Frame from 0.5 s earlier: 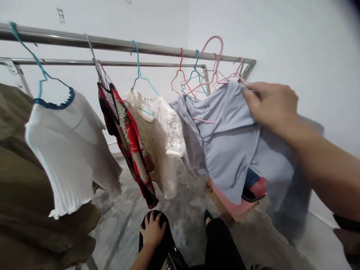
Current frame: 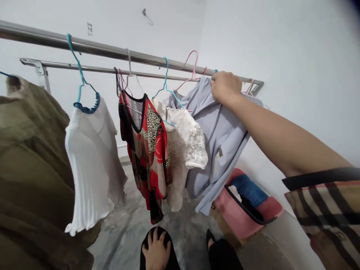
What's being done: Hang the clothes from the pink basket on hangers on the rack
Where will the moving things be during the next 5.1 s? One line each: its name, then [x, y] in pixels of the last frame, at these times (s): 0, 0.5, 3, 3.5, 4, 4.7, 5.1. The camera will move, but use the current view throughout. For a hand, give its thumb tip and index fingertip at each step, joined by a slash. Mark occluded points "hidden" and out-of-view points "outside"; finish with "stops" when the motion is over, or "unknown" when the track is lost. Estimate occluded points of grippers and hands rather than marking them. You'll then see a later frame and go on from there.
light blue-gray shirt: [217, 135] [196, 144] stops
light pink hanger: [193, 77] [178, 85] hidden hidden hidden hidden hidden
coral red hanger: [204, 73] [202, 85] [244, 251] [234, 233] [231, 232] [256, 225] [280, 206]
white knit top: [235, 193] [235, 193] [235, 193] [235, 193] [234, 192] [265, 191] [285, 244]
left hand: [165, 243]/[165, 233] [166, 242]/[166, 233] [212, 251]/[211, 253] [213, 245]/[220, 242] [210, 250]/[216, 243] [233, 228]/[235, 231] [236, 220]/[228, 201]
right hand: [212, 81]/[214, 83] [196, 92]/[198, 95] [245, 228]/[241, 226] unknown

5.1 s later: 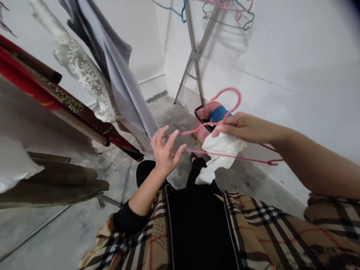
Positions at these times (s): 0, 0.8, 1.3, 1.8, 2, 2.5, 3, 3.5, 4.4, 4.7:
coral red hanger: [220, 125] [327, 24] [245, 106] [200, 151] [198, 141] [199, 136] [200, 137] [231, 153] [208, 149] [208, 149]
white knit top: [220, 152] [234, 119] [198, 140] [181, 147] [183, 140] [195, 160] [194, 160] [182, 153] [178, 161] [169, 160]
left hand: [183, 146]/[176, 133] [165, 142]/[168, 140] [165, 120]/[169, 121] [174, 118]/[178, 119] [169, 117]/[172, 115] [195, 150]/[193, 131] [193, 141]/[190, 148] [173, 125]/[173, 134] [188, 139]/[187, 134] [175, 137]/[170, 139]
right hand: [215, 127]/[217, 131] [328, 28]/[289, 51] [238, 106]/[233, 109] [184, 154]/[186, 141] [189, 144]/[190, 140] [195, 137]/[198, 138] [197, 140]/[199, 143] [231, 152]/[225, 160] [209, 145]/[205, 154] [209, 144]/[205, 154]

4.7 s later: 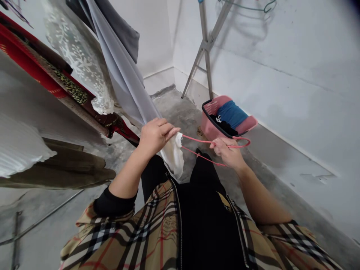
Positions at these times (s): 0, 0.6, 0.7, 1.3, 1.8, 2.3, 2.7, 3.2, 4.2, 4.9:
coral red hanger: [214, 144] [216, 145] [217, 147] [244, 150] [203, 148] [229, 137] [230, 141] [238, 150] [213, 153] [213, 133]
white knit top: [173, 154] [174, 139] [176, 139] [174, 152] [194, 168] [202, 154] [197, 155] [190, 160] [189, 165] [183, 160]
left hand: [180, 130]/[174, 132] [181, 134]/[169, 131] [177, 131]/[169, 127] [169, 131]/[169, 129] [198, 153]/[196, 152] [175, 155]/[178, 148] [174, 147]/[172, 143] [178, 145]/[179, 149] [188, 152]/[194, 148] [183, 145]/[188, 139]
right hand: [215, 139]/[210, 149] [218, 140]/[209, 148] [218, 143]/[209, 149] [247, 145]/[240, 154] [198, 152]/[201, 152] [222, 139]/[223, 141] [224, 141]/[226, 144] [238, 149]/[234, 155] [211, 148]/[217, 162] [197, 150]/[197, 153]

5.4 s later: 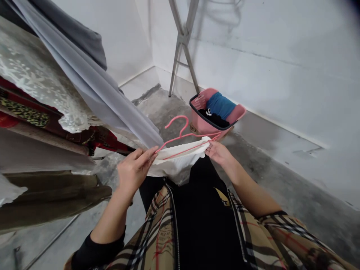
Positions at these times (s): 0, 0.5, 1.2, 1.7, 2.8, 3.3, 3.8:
coral red hanger: [181, 137] [181, 145] [183, 124] [193, 116] outside outside outside
white knit top: [179, 159] [184, 156] [200, 149] [224, 148] [100, 8] [134, 33] [134, 33]
left hand: [154, 155]/[155, 147] [152, 160]/[156, 154] [150, 152]/[147, 140] unknown
right hand: [207, 142]/[206, 140] [219, 132]/[219, 132] [239, 130]/[237, 132] [271, 121]/[266, 119] outside outside outside

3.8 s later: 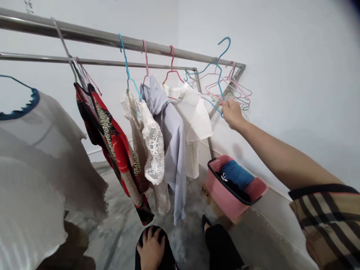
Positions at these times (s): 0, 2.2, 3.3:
blue hanger: [217, 64] [211, 207] [241, 196]
black garment with white lace: [233, 187] [227, 183] [246, 198]
left hand: [160, 238]/[160, 230] [203, 219]/[205, 224] [235, 208]/[235, 204]
right hand: [224, 102]/[217, 106] [225, 170]/[226, 173] [277, 201]/[270, 204]

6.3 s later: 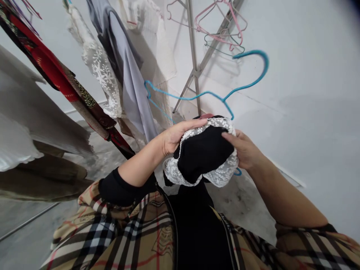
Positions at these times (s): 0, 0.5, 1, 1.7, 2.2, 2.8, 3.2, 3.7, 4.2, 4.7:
blue hanger: [222, 100] hidden hidden [272, 143] [249, 143] [224, 143] [225, 136] [190, 133] [183, 133] [192, 146]
black garment with white lace: [202, 154] [219, 151] [213, 142] [189, 143] [190, 145] [195, 153] [196, 154] [195, 153] [193, 153] [198, 157]

